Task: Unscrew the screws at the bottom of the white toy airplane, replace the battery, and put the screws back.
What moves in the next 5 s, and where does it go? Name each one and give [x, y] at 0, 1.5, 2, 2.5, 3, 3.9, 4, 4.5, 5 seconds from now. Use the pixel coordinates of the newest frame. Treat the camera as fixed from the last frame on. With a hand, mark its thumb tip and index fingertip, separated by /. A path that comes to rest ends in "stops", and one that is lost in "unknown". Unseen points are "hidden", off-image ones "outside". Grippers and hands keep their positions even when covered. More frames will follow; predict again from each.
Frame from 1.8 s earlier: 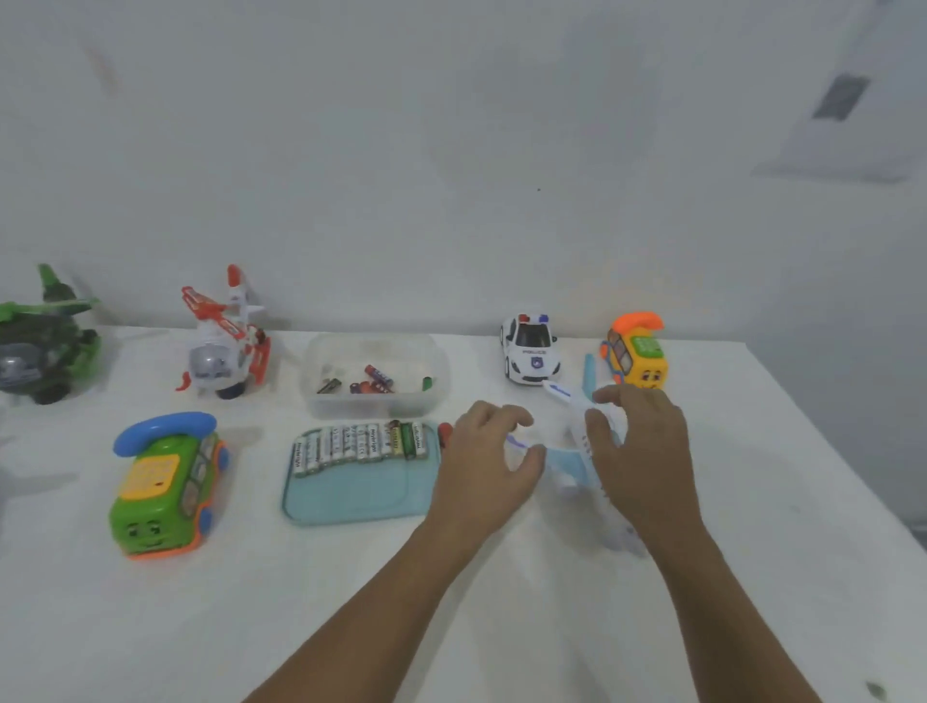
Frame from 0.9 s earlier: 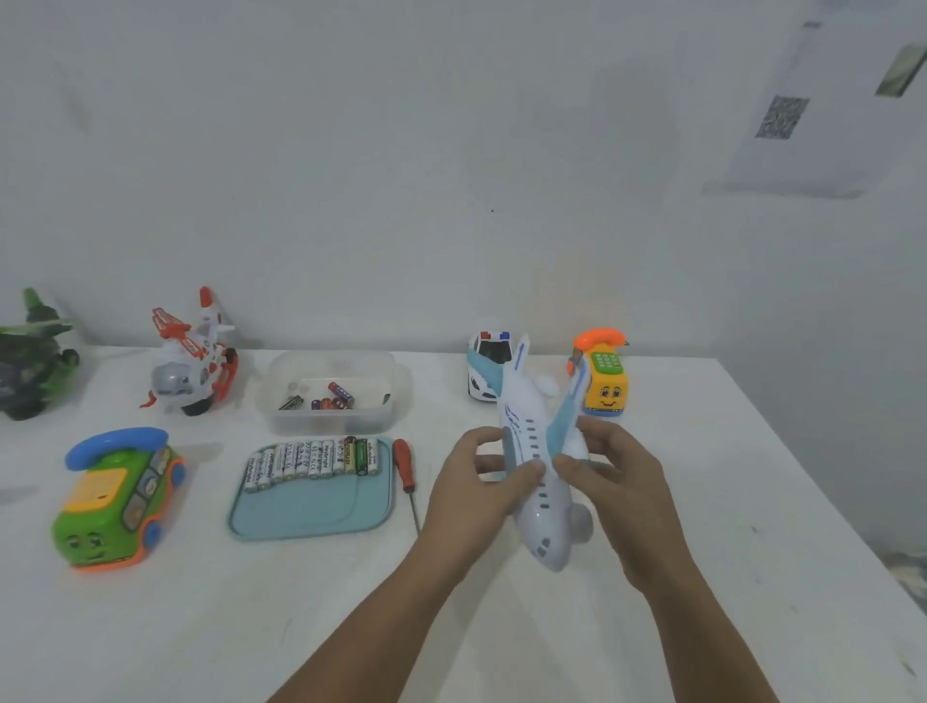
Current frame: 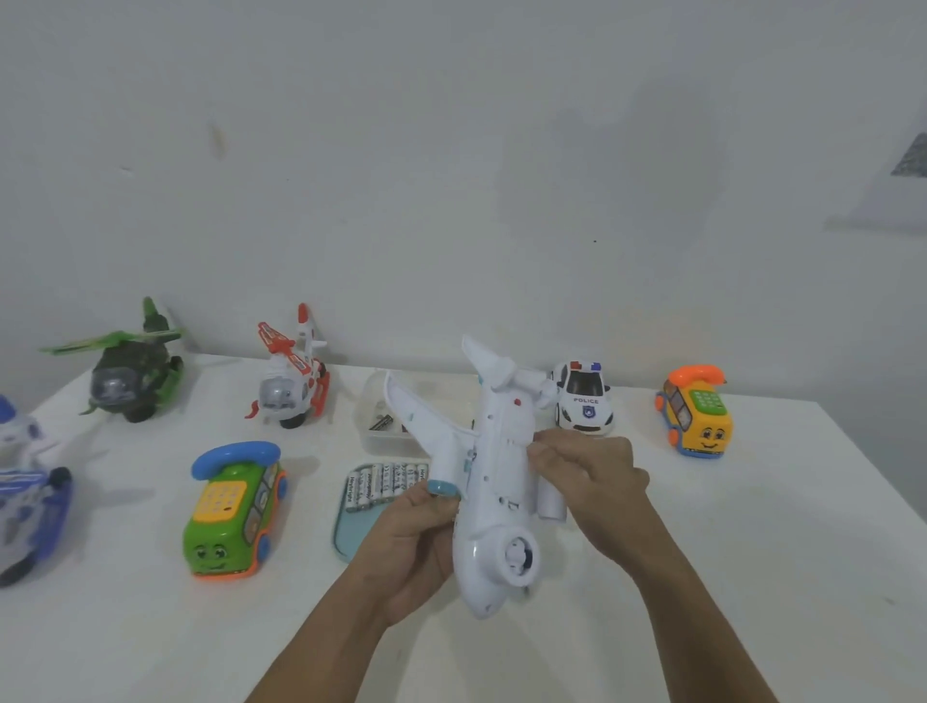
white toy airplane: [497, 478] [424, 480] [415, 476] [421, 489] [409, 491] [405, 477] [405, 477] [397, 472] [389, 465]
red-handled screwdriver: [504, 512] [504, 512] [501, 510] [493, 430] [387, 501] [388, 486] [377, 486] [348, 477] [306, 477]
white battery cover: [510, 467] [424, 471] [415, 467] [423, 480] [413, 482] [408, 468] [407, 467] [399, 460] [392, 454]
left hand: [484, 523]/[500, 487] [428, 528]/[406, 454] [420, 520]/[391, 453] [431, 530]/[398, 467] [406, 536]/[383, 466] [405, 526]/[376, 457] [404, 525]/[376, 455] [400, 517]/[365, 449] [395, 514]/[353, 440]
right hand: [535, 447]/[519, 460] [574, 435]/[571, 416] [509, 503]/[512, 511] [524, 428]/[565, 365] [444, 498]/[470, 430] [453, 487]/[472, 420] [441, 487]/[460, 425] [428, 467]/[423, 418] [413, 461]/[393, 417]

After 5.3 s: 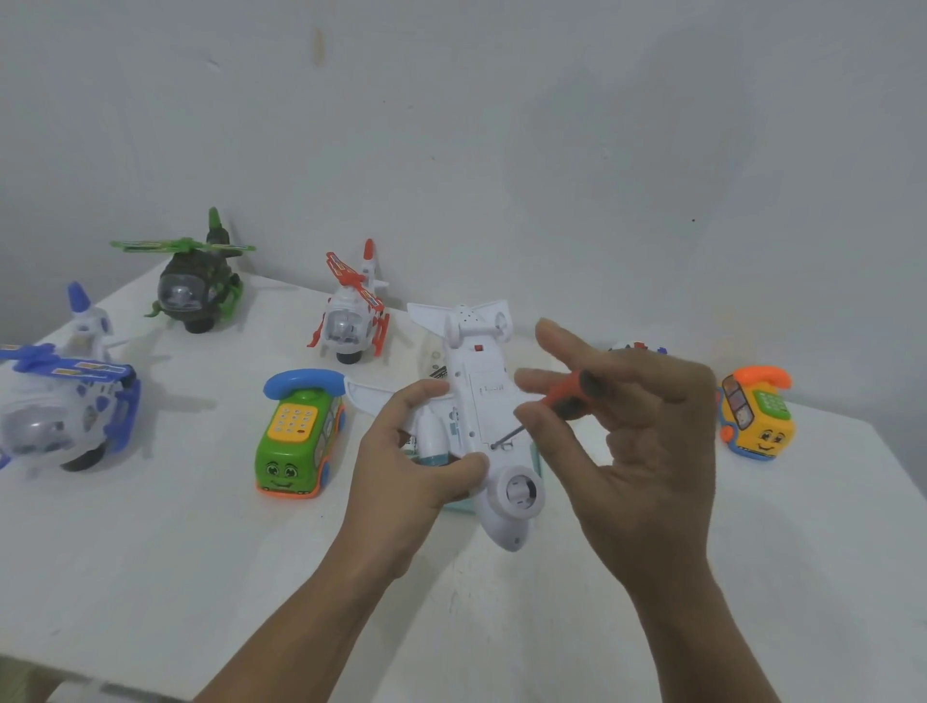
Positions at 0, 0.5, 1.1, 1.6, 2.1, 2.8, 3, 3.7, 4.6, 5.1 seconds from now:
white toy airplane: [487, 416] [491, 417] [497, 411] [498, 405] [495, 392] [501, 381] [500, 380] [496, 368] [493, 381] [463, 376]
red-handled screwdriver: [552, 403] [544, 398] [555, 374] [572, 371] [627, 368] [613, 388] [608, 394] [593, 398] [602, 396] [541, 363]
white battery cover: [491, 404] [499, 405] [510, 397] [511, 389] [507, 370] [518, 353] [516, 353] [512, 341] [510, 354] [472, 356]
left hand: [485, 462]/[457, 384] [493, 461]/[460, 379] [499, 456]/[464, 372] [503, 450]/[462, 363] [501, 436]/[459, 357] [502, 419]/[460, 351] [505, 416]/[460, 354] [499, 410]/[455, 335] [501, 423]/[453, 344] [470, 430]/[420, 340]
right hand: [524, 408]/[587, 350] [579, 389]/[566, 338] [561, 376]/[589, 323] [566, 376]/[591, 304] [578, 384]/[676, 317] [576, 391]/[657, 357] [572, 393]/[651, 362] [563, 391]/[627, 365] [583, 390]/[637, 359] [499, 372]/[523, 391]

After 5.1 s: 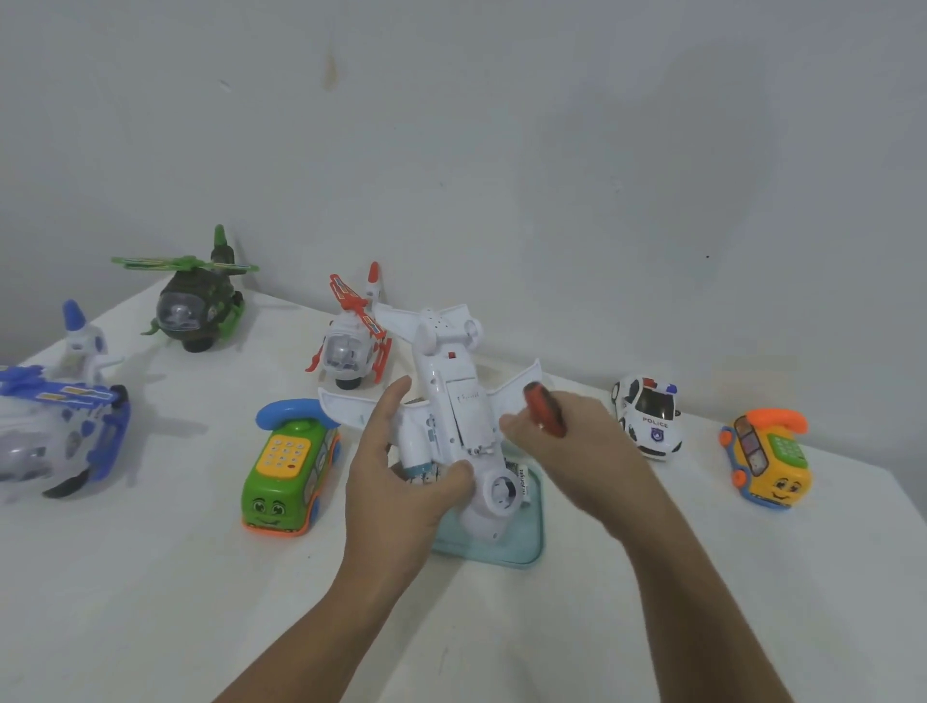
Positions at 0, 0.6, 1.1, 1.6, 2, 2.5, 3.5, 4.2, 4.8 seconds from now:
white toy airplane: [463, 417] [411, 423] [435, 432] [490, 431] [526, 437] [546, 433] [545, 419] [546, 431] [493, 444]
red-handled screwdriver: [546, 413] [482, 429] [616, 464] [613, 501] [663, 447] [668, 394] [678, 462] [699, 398] [538, 435]
white battery cover: [472, 415] [427, 419] [557, 433] [583, 505] stops
red-orange battery: hidden hidden [440, 423] [496, 421] [532, 429] [552, 427] [552, 408] [554, 431] [506, 451]
green battery: hidden hidden [428, 423] [482, 423] [518, 431] [538, 427] [537, 410] [537, 427] [493, 441]
left hand: [468, 475]/[420, 378] [419, 477]/[373, 367] [438, 479]/[389, 376] [495, 482]/[438, 384] [514, 485]/[473, 390] [535, 484]/[488, 383] [540, 464]/[487, 371] [538, 486]/[490, 382] [490, 493]/[441, 390]
right hand: [501, 416]/[526, 438] [441, 431]/[446, 448] [570, 447]/[574, 455] [588, 519]/[611, 525] [638, 438]/[640, 461] [625, 407]/[660, 384] [632, 437]/[663, 433] [656, 418]/[666, 386] [510, 452]/[537, 476]

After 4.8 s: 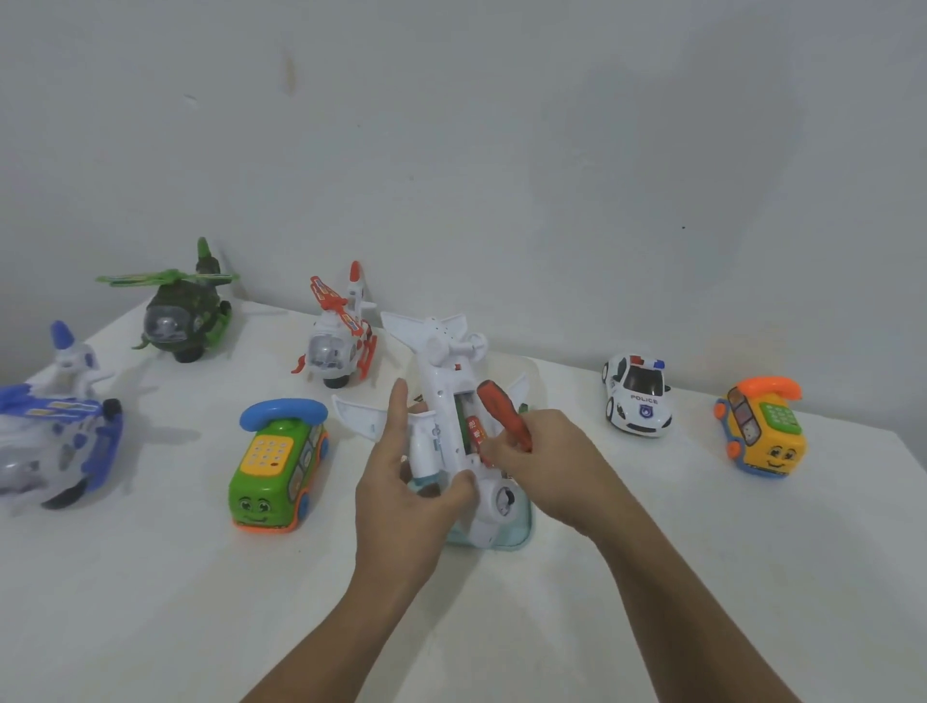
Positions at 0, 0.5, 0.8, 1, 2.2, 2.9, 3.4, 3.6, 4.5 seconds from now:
white toy airplane: [463, 429] [415, 425] [414, 427] [417, 427] [482, 431] [494, 432] [486, 430] [481, 434] [409, 418]
red-handled screwdriver: [508, 417] [554, 451] [538, 452] [542, 455] [557, 350] [579, 340] [508, 415] [508, 411] [521, 475]
red-orange battery: [478, 435] [532, 461] [522, 467] [521, 468] hidden hidden hidden hidden hidden
green battery: [463, 426] [409, 421] [403, 424] [403, 424] [472, 424] [489, 423] [484, 433] [477, 433] [515, 524]
left hand: [466, 477]/[408, 379] [417, 473]/[351, 378] [417, 476]/[348, 379] [420, 476]/[352, 379] [476, 486]/[422, 381] [495, 490]/[441, 381] [481, 482]/[431, 380] [477, 488]/[429, 387] [412, 464]/[341, 367]
right hand: [483, 436]/[508, 458] [538, 464]/[547, 483] [521, 463]/[538, 483] [518, 468]/[535, 485] [507, 367]/[525, 355] [544, 351]/[556, 344] [493, 413]/[474, 380] [492, 412]/[478, 413] [516, 485]/[508, 456]

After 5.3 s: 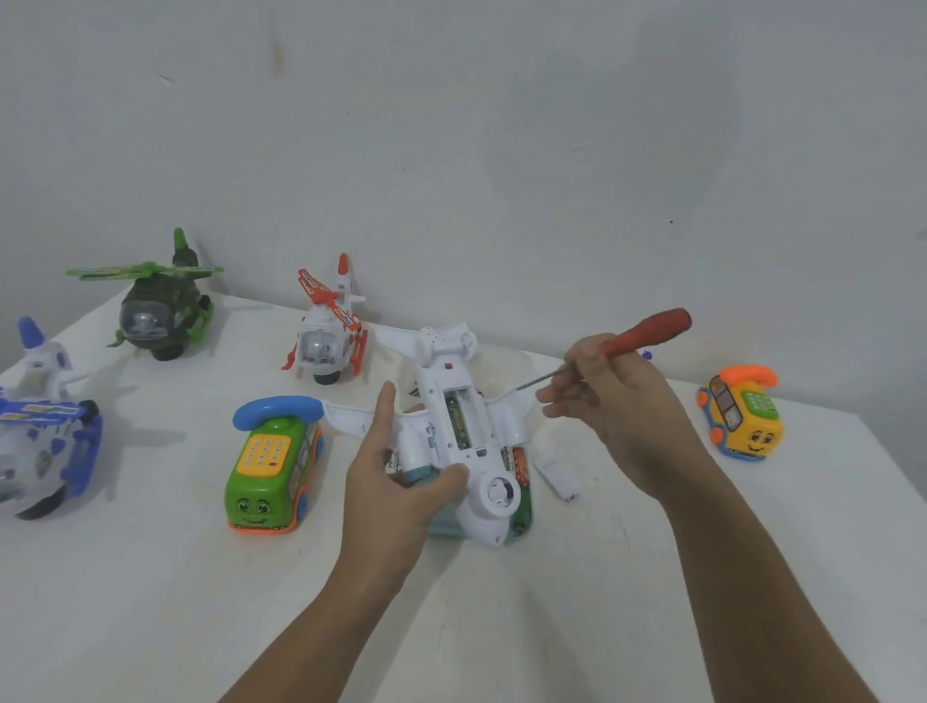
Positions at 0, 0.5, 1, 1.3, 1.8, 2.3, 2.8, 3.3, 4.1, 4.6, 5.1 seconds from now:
white toy airplane: [463, 426] [478, 426] [487, 427] [492, 434] [481, 424] [479, 428] [440, 429] [396, 410] [422, 411] [413, 395] [400, 390]
red-handled screwdriver: [608, 349] [563, 364] [547, 357] [560, 349] [586, 367] [551, 409] [558, 400] [499, 519] [609, 467] [600, 470] [600, 470]
green and black battery: [458, 422] [472, 420] [483, 422] [487, 429] [488, 438] [488, 442] [511, 418] [512, 491] [504, 500] stops
left hand: [456, 476]/[396, 381] [471, 477]/[410, 379] [486, 482]/[423, 377] [489, 490]/[433, 383] [485, 477]/[420, 376] [480, 478]/[413, 381] [441, 473]/[370, 384] [405, 453]/[316, 374] [423, 453]/[345, 371] [417, 440]/[335, 368] [421, 436]/[317, 367]
right hand: [578, 343]/[563, 363] [507, 378]/[516, 379] [502, 368]/[503, 378] [514, 363]/[513, 373] [538, 388]/[542, 388] [510, 440]/[501, 428] [532, 419]/[521, 411] [511, 531]/[498, 507] [613, 476]/[622, 475] [596, 433]/[605, 446] [477, 373]/[459, 358]

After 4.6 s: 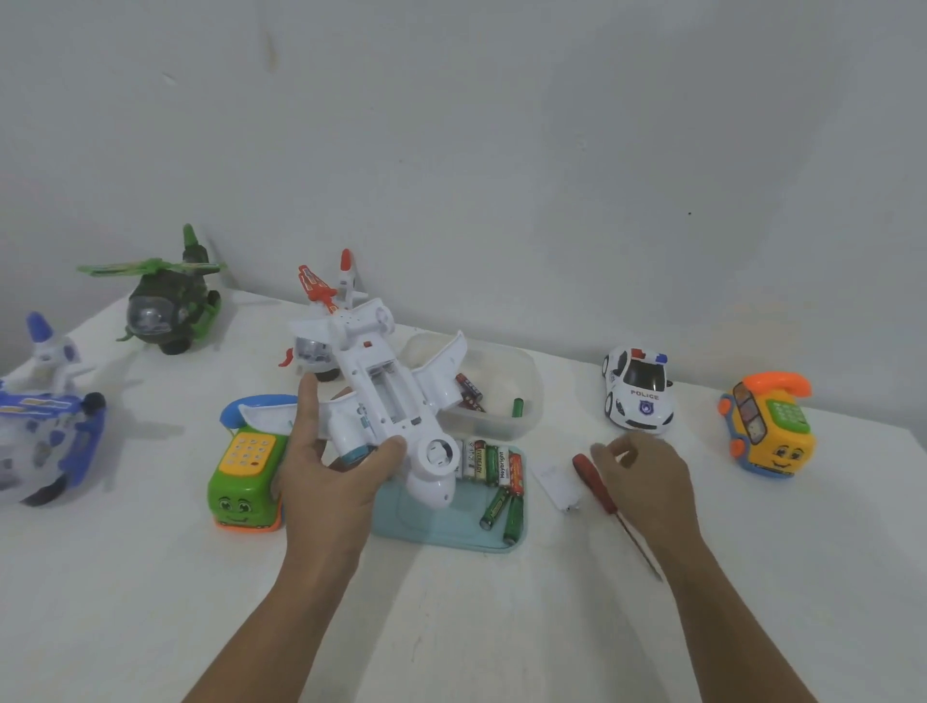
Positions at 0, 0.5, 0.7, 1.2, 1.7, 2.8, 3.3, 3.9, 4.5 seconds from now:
white toy airplane: [394, 399] [377, 394] [377, 385] [395, 379] [408, 370] [435, 374] [439, 375] [366, 355] [377, 362]
dark blue and red battery: [468, 387] [468, 387] [472, 368] [486, 301] [401, 346] [436, 370] [436, 368] [356, 348] [368, 354]
dark red battery: hidden hidden hidden hidden hidden hidden hidden [462, 401] [494, 350]
left hand: [396, 446]/[313, 369] [397, 442]/[291, 368] [392, 434]/[292, 353] [392, 431]/[319, 336] [406, 425]/[339, 323] [437, 432]/[370, 323] [442, 430]/[374, 323] [365, 400]/[283, 323] [374, 410]/[299, 325]
right hand: [595, 442]/[606, 457] [475, 374]/[457, 358] [483, 382]/[466, 381] [497, 292]/[499, 284] [426, 349]/[438, 348] [436, 378]/[454, 345] [440, 376]/[456, 362] [481, 388]/[473, 378] [492, 353]/[485, 342]

